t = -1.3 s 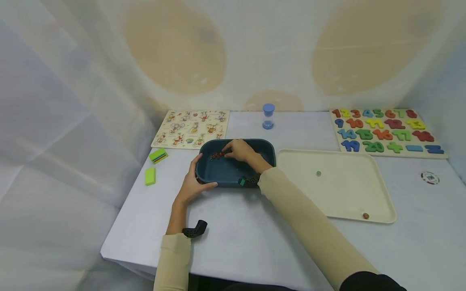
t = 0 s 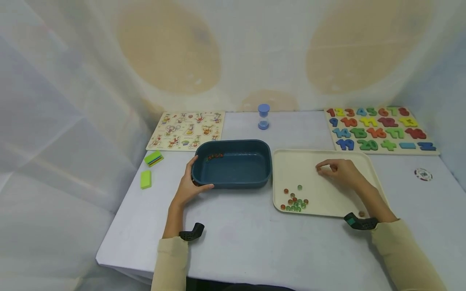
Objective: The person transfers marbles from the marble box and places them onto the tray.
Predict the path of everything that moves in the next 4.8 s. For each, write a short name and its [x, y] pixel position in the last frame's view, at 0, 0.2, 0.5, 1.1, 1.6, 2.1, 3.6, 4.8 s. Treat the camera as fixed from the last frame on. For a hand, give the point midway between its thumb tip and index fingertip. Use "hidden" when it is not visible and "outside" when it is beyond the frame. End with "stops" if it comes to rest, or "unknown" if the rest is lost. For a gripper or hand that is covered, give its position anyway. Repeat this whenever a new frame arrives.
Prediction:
red glass marble: [318, 169] [302, 192] stops
red glass marble: hidden hidden hidden [219, 155] [220, 152] [290, 155] [289, 184] [289, 184]
red glass marble: hidden hidden hidden hidden hidden hidden [226, 155] [311, 167]
right hand: [318, 168] [309, 157] [262, 145] [221, 154] [222, 152] [289, 155] [228, 155] [310, 166]

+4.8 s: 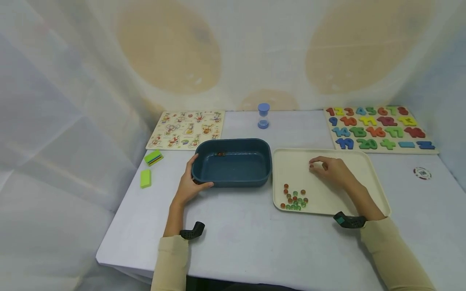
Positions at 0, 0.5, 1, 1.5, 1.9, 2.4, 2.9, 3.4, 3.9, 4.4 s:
red glass marble: [311, 166] [303, 179] [295, 193] stops
red glass marble: [224, 154] [224, 154] [224, 154] [224, 155] [270, 146] [305, 177] [305, 177] [305, 177] [305, 177] hidden
red glass marble: hidden hidden hidden hidden [220, 154] [220, 154] [220, 154] [220, 154] [221, 154] [291, 151]
right hand: [310, 165] [256, 144] [224, 153] [225, 154] [274, 147] [310, 164] [249, 147] [220, 154] [222, 154] [291, 152]

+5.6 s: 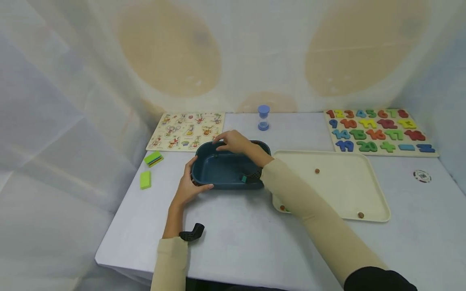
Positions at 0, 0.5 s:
right hand: [216, 147] [216, 157]

